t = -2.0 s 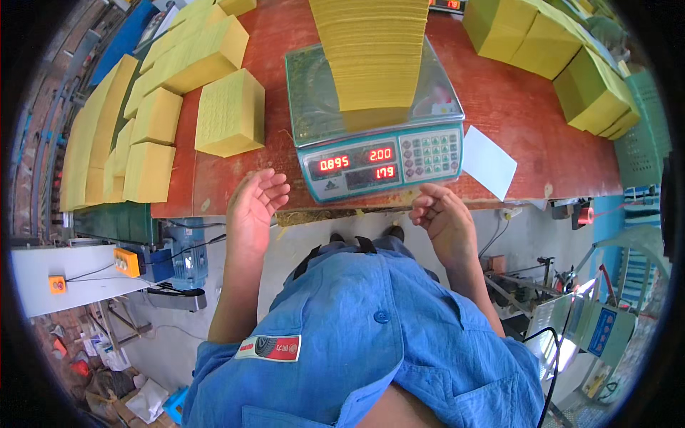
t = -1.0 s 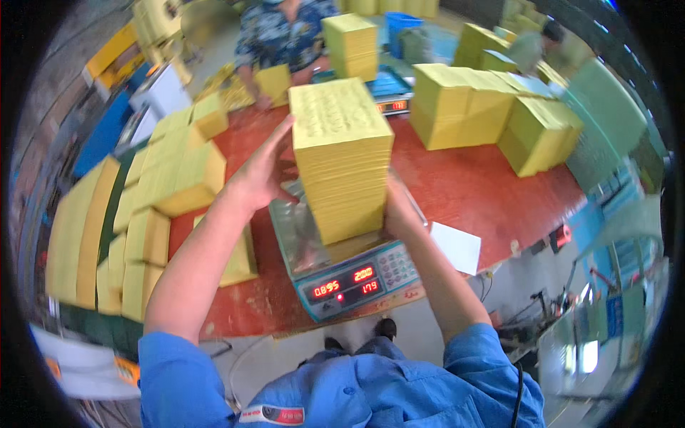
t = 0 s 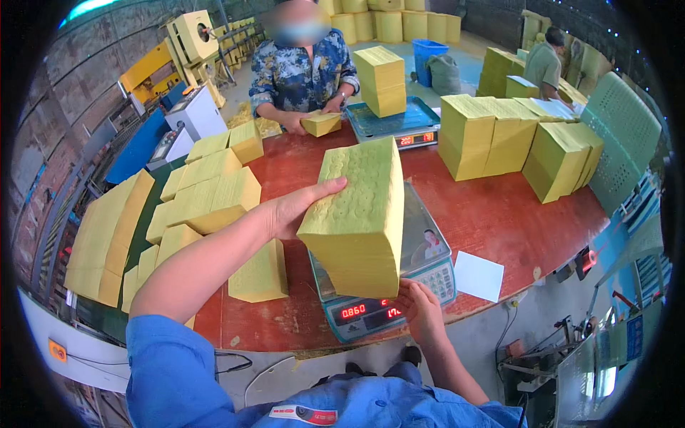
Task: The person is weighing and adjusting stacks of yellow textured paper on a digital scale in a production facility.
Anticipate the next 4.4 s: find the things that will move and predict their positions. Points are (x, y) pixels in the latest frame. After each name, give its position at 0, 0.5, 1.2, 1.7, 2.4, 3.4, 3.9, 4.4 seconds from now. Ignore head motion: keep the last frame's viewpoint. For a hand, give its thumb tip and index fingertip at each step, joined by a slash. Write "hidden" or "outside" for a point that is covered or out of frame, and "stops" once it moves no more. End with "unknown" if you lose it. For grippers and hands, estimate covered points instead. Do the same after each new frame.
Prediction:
tall yellow paper stack: (359, 219) (478, 193) (529, 169) stops
short yellow paper stack: (260, 273) (260, 273) (260, 273) (260, 273) (270, 266) (284, 271) (283, 256) (277, 258)
yellow paper stack: (229, 201) (229, 201) (229, 201) (229, 201) (229, 201) (251, 198) (248, 245) (251, 330)
left hand: (346, 179)/(362, 202) (461, 170)/(463, 181) (541, 159)/(536, 172) (388, 219)/(375, 208) (263, 260)/(267, 254) (256, 178)/(251, 167) (252, 225)/(244, 213) (253, 319)/(237, 299)
right hand: (413, 287)/(400, 283) (509, 232)/(494, 232) (536, 219)/(536, 210) (472, 272)/(459, 268) (292, 284)/(299, 258) (269, 316)/(254, 291) (271, 285)/(259, 270) (301, 353)/(294, 357)

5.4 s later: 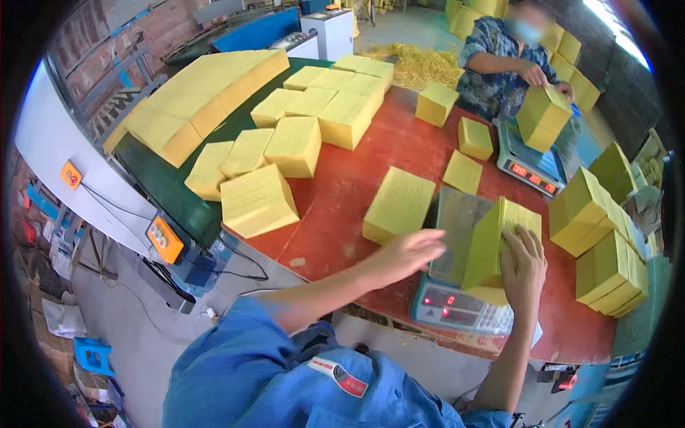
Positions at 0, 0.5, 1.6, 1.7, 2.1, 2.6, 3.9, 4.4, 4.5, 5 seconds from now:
yellow paper stack: (501, 251) (510, 281) stops
yellow paper stack: (347, 119) (347, 119) (355, 124) (360, 126) (363, 154) (327, 244) (316, 291) (497, 250) (543, 225) (527, 211)
left hand: (441, 248)/(442, 235) (277, 223)/(286, 184) (373, 128)/(365, 103) (380, 132)/(371, 107) (376, 168)/(377, 136) (328, 276)/(338, 230) (291, 291)/(301, 283) (452, 252)/(454, 208) (533, 201)/(525, 177) unknown
right hand: (512, 253)/(514, 235) (340, 169)/(349, 142) (328, 229)/(339, 207) (331, 232)/(341, 209) (352, 227)/(370, 207) (368, 287)/(370, 274) (343, 305)/(362, 299) (536, 273)/(524, 251) (571, 240)/(556, 227) (550, 233)/(537, 228)

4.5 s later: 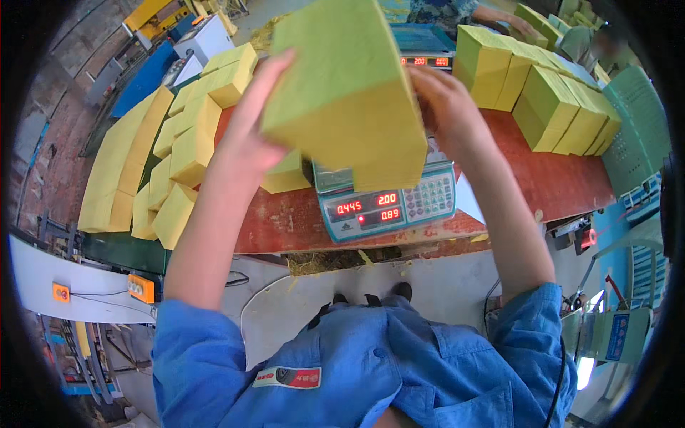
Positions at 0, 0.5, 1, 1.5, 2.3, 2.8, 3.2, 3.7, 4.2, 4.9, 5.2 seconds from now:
yellow paper stack: (342, 80) (378, 83) (386, 85) stops
thin bunch of yellow paper sheets: hidden hidden hidden hidden hidden hidden hidden (281, 139) (304, 201) (370, 20) (379, 48)
right hand: (410, 75)/(395, 76) (419, 90)/(406, 94) (421, 94)/(410, 96) (421, 90)/(401, 94) (495, 202)/(475, 197) (482, 203)/(465, 199) (459, 215)/(444, 210) (424, 230)/(412, 224) (322, 210)/(314, 209) (410, 24)/outside (408, 47)/(412, 28)

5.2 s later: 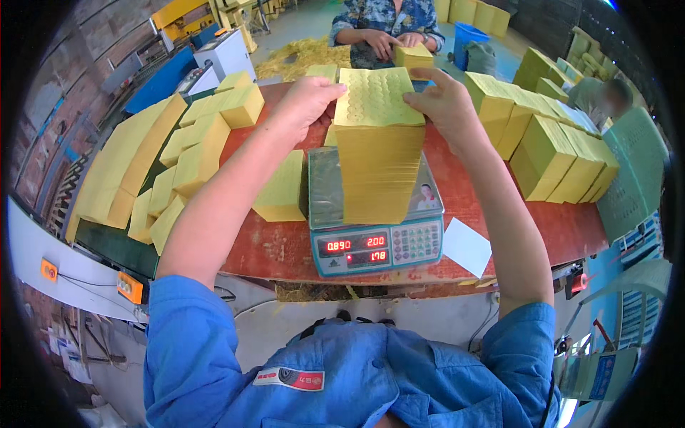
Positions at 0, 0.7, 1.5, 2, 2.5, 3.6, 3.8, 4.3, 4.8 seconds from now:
yellow paper stack: (378, 196) (378, 196) (378, 196) (392, 202) (399, 207) (509, 183) (512, 181) (500, 165) (500, 165)
yellow paper stack: (380, 139) (380, 139) (380, 139) (377, 148) (393, 151) (521, 146) (528, 149) (511, 135) (511, 135)
yellow paper stack: (166, 225) (166, 225) (166, 225) (166, 225) (166, 225) (166, 225) (166, 225) (166, 225) (183, 235)
left hand: (346, 82)/(342, 95) (276, 145)/(280, 160) (260, 160)/(276, 167) (353, 119)/(360, 135) (367, 119)/(377, 138) (516, 138)/(517, 150) (528, 136)/(522, 140) (369, 195)/(359, 163) (175, 235)/(168, 224)
right hand: (405, 98)/(412, 77) (466, 151)/(458, 141) (430, 166)/(420, 160) (416, 167)/(398, 167) (407, 241)/(390, 233) (520, 207)/(523, 201) (522, 198)/(526, 193) (503, 207)/(501, 204) (241, 311)/(238, 309)

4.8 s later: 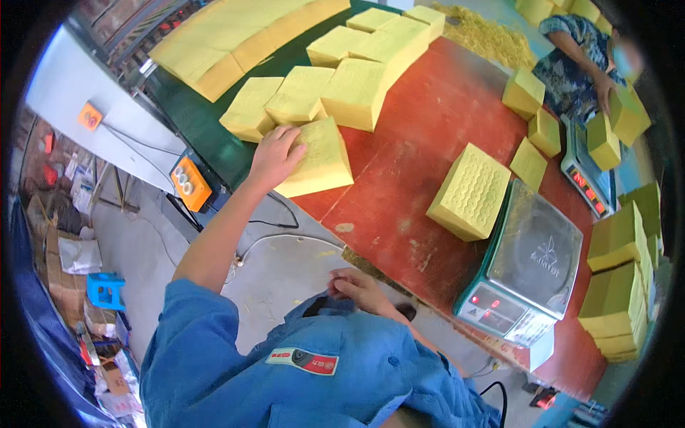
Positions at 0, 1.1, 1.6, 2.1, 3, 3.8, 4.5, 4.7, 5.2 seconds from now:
yellow paper stack: (315, 157) (484, 241) (558, 244) (564, 250) stops
yellow paper stack: (355, 94) (355, 94) (355, 94) (367, 100) (360, 243) (355, 217) (387, 254) (559, 230) (593, 223)
left hand: (301, 149)/(297, 131) (445, 236)/(454, 235) (483, 190)/(472, 192) (386, 95)/(362, 66) (309, 257)/(322, 253) (305, 229)/(329, 224) (330, 249)/(360, 243) (529, 249)/(538, 206) (612, 205)/(587, 197)
right hand: (337, 283)/(330, 275) (509, 314)/(527, 285) (568, 259)/(574, 239) (514, 282)/(531, 250) (382, 286)/(371, 277) (372, 220)/(393, 211) (434, 294)/(430, 269) (573, 273)/(565, 249) (599, 240)/(588, 234)

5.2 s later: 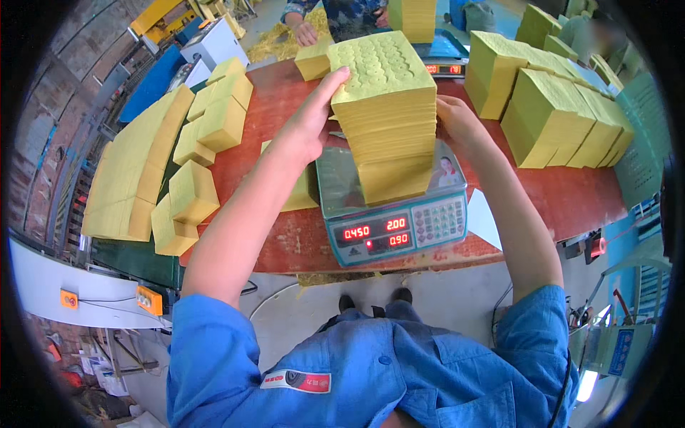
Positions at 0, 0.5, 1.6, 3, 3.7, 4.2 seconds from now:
yellow paper stack: (395, 174) (395, 174) (395, 174) (395, 174) (379, 172) (473, 188)
yellow paper stack: (383, 94) (389, 94) (384, 107) (384, 107) (368, 112) (459, 136)
left hand: (351, 68)/(360, 84) (354, 75)/(359, 88) (249, 243)/(267, 235) (255, 187)/(260, 181) (335, 75)/(360, 91) (438, 99)/(450, 121)
right hand: (423, 97)/(410, 104) (424, 101)/(411, 107) (484, 246)/(467, 237) (437, 243)/(424, 238) (395, 184)/(400, 168) (485, 211)/(466, 206)

